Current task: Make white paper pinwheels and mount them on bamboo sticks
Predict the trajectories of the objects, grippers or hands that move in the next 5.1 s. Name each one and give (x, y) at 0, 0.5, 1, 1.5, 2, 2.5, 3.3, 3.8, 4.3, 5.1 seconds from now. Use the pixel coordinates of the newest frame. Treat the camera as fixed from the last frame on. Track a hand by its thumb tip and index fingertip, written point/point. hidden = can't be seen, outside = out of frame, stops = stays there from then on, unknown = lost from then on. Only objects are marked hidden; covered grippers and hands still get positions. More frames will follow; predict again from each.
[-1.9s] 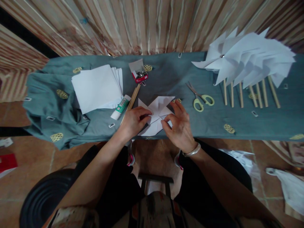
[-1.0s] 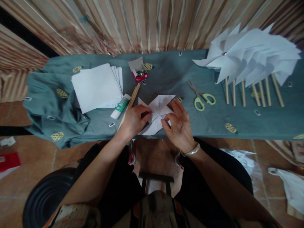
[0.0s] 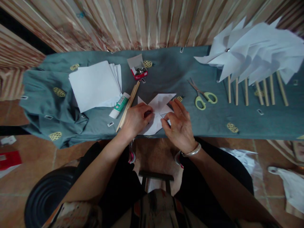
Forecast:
left hand: (152, 114)/(153, 114) (152, 114)/(154, 113) (155, 113)/(153, 113) (155, 113)/(155, 112) (153, 112)/(156, 105) (154, 112)/(154, 104) (153, 113)/(154, 105) (154, 113)/(154, 104) (155, 113)/(154, 105) (152, 109)/(144, 93)
right hand: (163, 118)/(163, 121) (163, 118)/(163, 121) (163, 119)/(162, 121) (163, 119)/(163, 121) (176, 111)/(174, 105) (161, 111)/(166, 100) (159, 114)/(165, 99) (159, 112)/(163, 100) (160, 113)/(164, 100) (160, 111)/(167, 98)

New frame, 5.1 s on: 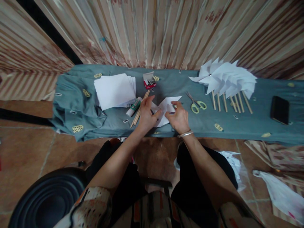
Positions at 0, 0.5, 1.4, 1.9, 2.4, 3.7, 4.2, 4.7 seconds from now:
white paper pinwheel: (164, 111) (173, 108) (175, 113) (169, 106) (169, 103) (158, 106) (151, 104) (115, 86)
left hand: (161, 110)/(155, 97) (172, 110)/(170, 107) (180, 116)/(174, 113) (171, 107)/(166, 104) (171, 103)/(166, 97) (160, 108)/(157, 106) (153, 105)/(149, 104) (120, 88)/(117, 87)
right hand: (167, 112)/(171, 103) (178, 107)/(183, 96) (179, 115)/(185, 101) (204, 92)/(190, 91) (172, 105)/(171, 106) (162, 108)/(159, 109) (162, 101)/(159, 102) (153, 82)/(149, 83)

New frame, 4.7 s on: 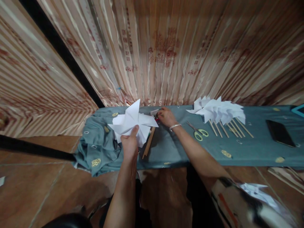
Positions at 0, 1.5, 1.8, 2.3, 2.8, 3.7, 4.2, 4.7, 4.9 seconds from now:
white paper pinwheel: (135, 124) (136, 124) (136, 124) (145, 125) (164, 130) (175, 133) stops
silver thumbtack: hidden hidden hidden (170, 121) (184, 134) (178, 137) stops
left hand: (139, 126)/(136, 125) (139, 126)/(136, 124) (139, 126)/(136, 124) (148, 127)/(145, 126) (165, 131)/(162, 133) (176, 136)/(175, 135) (178, 137)/(174, 135) (178, 138)/(176, 137) (178, 138)/(177, 137)
right hand: (160, 116)/(157, 118) (158, 118)/(158, 117) (158, 117)/(157, 117) (170, 119)/(170, 121) (184, 133)/(183, 133) (179, 139)/(179, 140) stops

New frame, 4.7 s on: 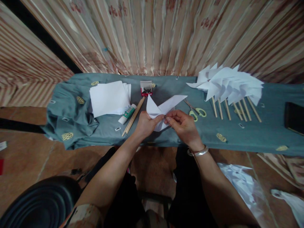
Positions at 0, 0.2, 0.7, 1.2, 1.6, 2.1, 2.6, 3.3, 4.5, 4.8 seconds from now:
right hand: (166, 118)/(167, 119) (166, 118)/(166, 119) (167, 118)/(167, 119) (167, 118)/(166, 119) (166, 119)/(166, 119) (166, 119)/(166, 120) (166, 119)/(167, 120) (164, 116)/(181, 99) (164, 120)/(165, 120) (163, 119)/(164, 119)

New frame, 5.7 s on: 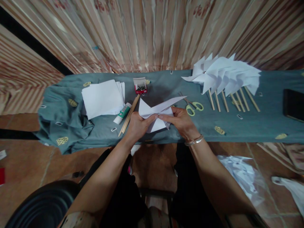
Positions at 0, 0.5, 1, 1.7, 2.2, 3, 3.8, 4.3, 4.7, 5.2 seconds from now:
white paper pinwheel: (157, 115) (157, 115) (157, 114) (156, 115) (156, 115) (156, 116) (160, 118) (156, 133) (157, 133) (159, 137)
silver thumbtack: hidden hidden hidden hidden hidden (156, 116) (160, 119) (158, 133) (160, 135) (162, 138)
bamboo stick: (131, 115) (131, 115) (131, 115) (131, 115) (131, 115) (131, 115) (131, 115) (133, 104) (134, 105) (141, 111)
left hand: (158, 116)/(156, 115) (158, 116)/(156, 113) (157, 116)/(155, 112) (157, 116)/(154, 113) (156, 116)/(155, 112) (158, 117)/(154, 109) (159, 120)/(157, 117) (133, 109)/(136, 107) (134, 109)/(137, 109) (139, 115)/(143, 113)
right hand: (158, 116)/(158, 113) (157, 116)/(158, 113) (157, 117)/(157, 113) (155, 117)/(157, 113) (156, 117)/(157, 114) (164, 116)/(161, 114) (161, 121)/(162, 118) (159, 135)/(157, 131) (160, 136)/(159, 134) (164, 140)/(161, 135)

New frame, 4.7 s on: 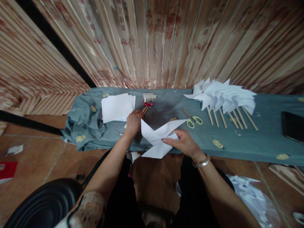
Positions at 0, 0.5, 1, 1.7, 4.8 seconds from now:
white paper pinwheel: (160, 139) (161, 142) (172, 149) (173, 149) (171, 145)
bamboo stick: (142, 114) (147, 120) (161, 130) (161, 134) (174, 135)
left hand: (142, 117)/(144, 118) (146, 123)/(149, 122) (161, 134)/(161, 132) (157, 140)/(159, 138) (164, 146)/(162, 148)
right hand: (162, 141)/(161, 139) (164, 144)/(162, 141) (176, 149)/(172, 147) (176, 147)/(175, 143) (179, 146)/(176, 141)

